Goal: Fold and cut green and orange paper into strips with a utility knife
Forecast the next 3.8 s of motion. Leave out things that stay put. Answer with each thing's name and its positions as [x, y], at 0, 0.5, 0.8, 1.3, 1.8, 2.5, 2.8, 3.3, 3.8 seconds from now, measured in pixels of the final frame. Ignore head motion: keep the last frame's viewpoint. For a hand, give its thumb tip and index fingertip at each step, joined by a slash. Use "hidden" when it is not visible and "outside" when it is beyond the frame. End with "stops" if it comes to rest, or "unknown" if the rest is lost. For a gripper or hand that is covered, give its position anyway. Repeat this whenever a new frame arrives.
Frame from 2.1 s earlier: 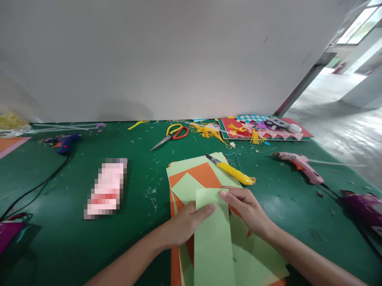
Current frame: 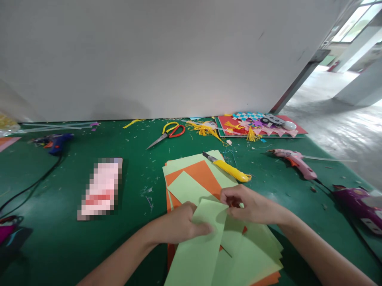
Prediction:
folded light green paper: [198, 247] [198, 246] [204, 239] [215, 237] [216, 242] [203, 211] [204, 206] [187, 188] [197, 201]
left hand: [213, 229]/[215, 224] [214, 228]/[215, 224] [215, 209]/[216, 200] [212, 203]/[215, 198] [205, 192]/[199, 204] [177, 165]/[188, 166] [199, 185]/[203, 181] [183, 170]/[185, 167] [197, 182]/[199, 176]
right hand: [233, 213]/[232, 212] [233, 208]/[234, 207] [226, 196]/[228, 197] [222, 201]/[224, 201] [223, 212]/[223, 212] [223, 209]/[228, 208] [221, 205]/[226, 204] [219, 209]/[220, 209] [216, 202]/[217, 201]

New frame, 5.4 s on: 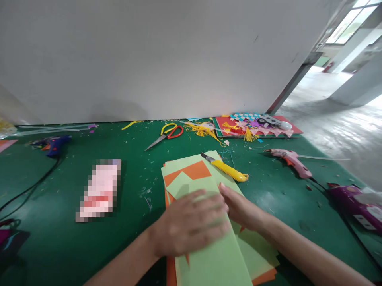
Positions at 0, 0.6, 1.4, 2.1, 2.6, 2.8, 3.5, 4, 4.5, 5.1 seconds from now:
folded light green paper: [215, 249] [216, 236] [208, 238] [204, 237] [204, 229] [209, 215] [195, 244] [192, 235] stops
orange paper sheet: [198, 171] [198, 171] [198, 171] [198, 171] [198, 171] [198, 171] [198, 171] [214, 203] [214, 201] [213, 198]
left hand: [212, 219]/[212, 210] [197, 194]/[202, 177] [198, 193]/[188, 209] [200, 190]/[185, 206] [193, 181]/[184, 198] [181, 174]/[187, 188] [201, 201]/[206, 185] [194, 197]/[203, 193] stops
right hand: [216, 184]/[206, 204] [210, 194]/[210, 205] [216, 186]/[226, 201] [216, 186]/[225, 200] [204, 205]/[213, 215] [210, 187]/[217, 195] [206, 196]/[207, 192] [206, 196]/[203, 175] [206, 198]/[200, 176] [211, 193]/[212, 162]

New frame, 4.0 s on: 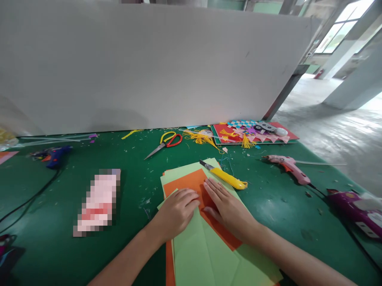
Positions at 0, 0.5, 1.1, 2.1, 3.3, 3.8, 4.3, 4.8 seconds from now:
orange paper sheet: [212, 214] [212, 213] [211, 210] [219, 170] [203, 190] [205, 191] [202, 224] [207, 219]
left hand: [194, 207]/[202, 203] [195, 205]/[202, 200] [194, 206]/[201, 202] [195, 197]/[197, 187] [185, 187]/[179, 201] [184, 185]/[190, 188] [205, 204]/[213, 204] [192, 192]/[210, 194]
right hand: [206, 206]/[203, 184] [205, 208]/[199, 185] [210, 203]/[211, 171] [242, 166]/[242, 163] [228, 179]/[230, 183] [232, 176]/[236, 185] [215, 208]/[216, 212] [215, 195]/[217, 199]

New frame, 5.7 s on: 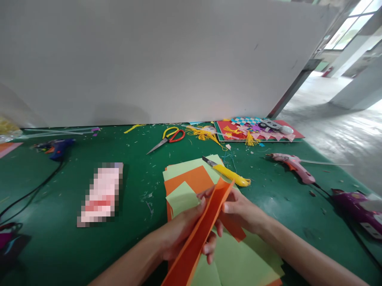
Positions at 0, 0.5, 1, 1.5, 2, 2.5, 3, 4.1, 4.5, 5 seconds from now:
orange paper sheet: [198, 238] [218, 227] [216, 231] [215, 227] [213, 230] [212, 233] [212, 234] [212, 235] [212, 235] [205, 229]
left hand: [206, 196]/[226, 232] [209, 202]/[221, 204] [211, 204]/[221, 207] [227, 226]/[237, 225] [223, 218]/[234, 225] [214, 205]/[228, 217] [216, 206]/[228, 216] [218, 208]/[229, 217] [216, 208]/[227, 217] [210, 198]/[218, 207]
right hand: [222, 208]/[205, 197] [217, 199]/[213, 186] [216, 196]/[212, 195] [217, 188]/[216, 195] [220, 183]/[219, 188] [214, 192]/[211, 198] [213, 192]/[212, 197] [212, 191]/[212, 196] [212, 192]/[212, 196] [213, 194]/[214, 208]

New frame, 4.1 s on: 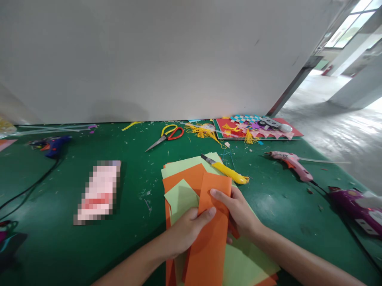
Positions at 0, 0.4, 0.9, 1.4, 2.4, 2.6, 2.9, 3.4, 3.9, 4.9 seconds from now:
orange paper sheet: [210, 232] [210, 232] [203, 226] [202, 225] [199, 220] [198, 218] [198, 215] [196, 209] [195, 209] [188, 199]
left hand: [216, 206]/[227, 215] [215, 206]/[226, 215] [208, 195]/[216, 205] [204, 196]/[207, 206] [199, 186]/[202, 195] [198, 185]/[204, 191] [197, 183]/[208, 188] [192, 180]/[207, 186] [191, 179]/[204, 182] [182, 174]/[196, 177]
right hand: [211, 189]/[210, 194] [210, 189]/[211, 194] [212, 192]/[212, 206] [213, 196]/[212, 205] [209, 200]/[210, 216] [209, 202]/[214, 218] [207, 204]/[219, 220] [206, 206]/[221, 222] [206, 207]/[225, 221] [203, 222]/[210, 229]

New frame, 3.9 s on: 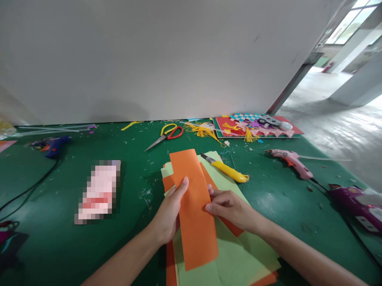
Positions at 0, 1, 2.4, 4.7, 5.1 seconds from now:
orange paper sheet: [195, 207] [187, 198] [194, 210] [205, 230] [208, 228]
left hand: [190, 178]/[204, 181] [182, 173]/[195, 176] [195, 181]/[201, 191] [213, 204]/[199, 218] [214, 203]/[209, 219]
right hand: [206, 206]/[225, 220] [203, 220]/[210, 228] [215, 196]/[220, 203] [234, 167]/[232, 176] [217, 188]/[209, 187]

